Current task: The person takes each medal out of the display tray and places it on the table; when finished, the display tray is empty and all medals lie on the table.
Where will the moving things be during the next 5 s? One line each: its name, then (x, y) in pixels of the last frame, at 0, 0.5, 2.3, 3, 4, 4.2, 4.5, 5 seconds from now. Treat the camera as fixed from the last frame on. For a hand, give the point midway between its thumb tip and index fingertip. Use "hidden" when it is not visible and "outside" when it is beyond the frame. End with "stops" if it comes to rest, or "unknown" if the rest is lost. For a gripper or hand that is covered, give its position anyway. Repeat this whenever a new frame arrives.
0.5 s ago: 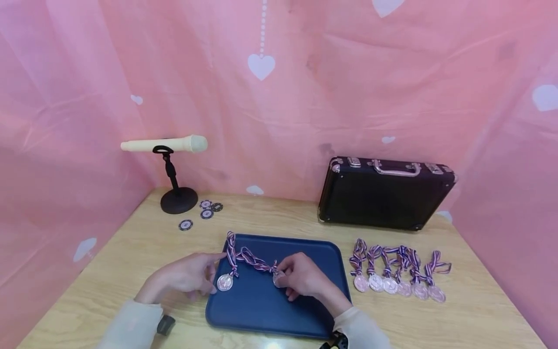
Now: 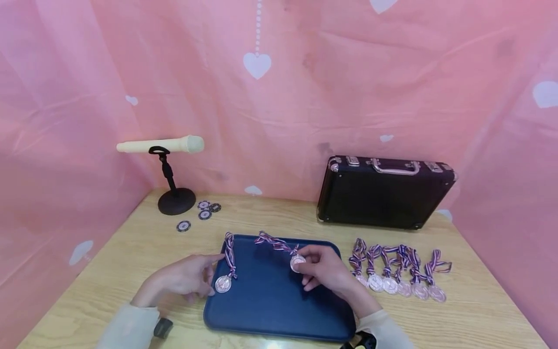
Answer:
medal with striped ribbon: (296, 260) (367, 248) (454, 291) stops
medal with striped ribbon: (225, 281) (225, 281) (225, 281) (225, 281) (224, 284) (237, 283) (258, 279) (260, 277)
right hand: (302, 262) (372, 251) (461, 280) (336, 254) (243, 289) (254, 287) (271, 281) (270, 283)

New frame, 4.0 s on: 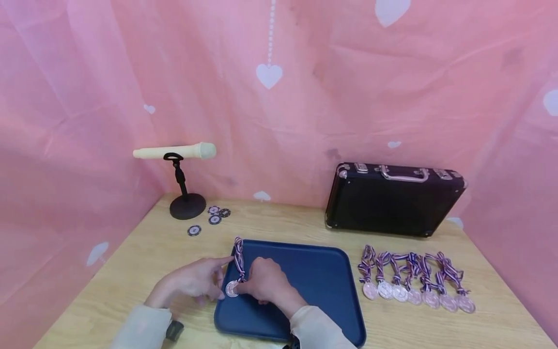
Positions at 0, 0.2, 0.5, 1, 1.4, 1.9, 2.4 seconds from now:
medal with striped ribbon: (234, 287) (246, 287) (267, 283) (269, 281) (274, 279) (287, 276) hidden
right hand: (253, 292) (263, 291) (280, 285) (279, 287) (283, 282) (294, 280) unknown

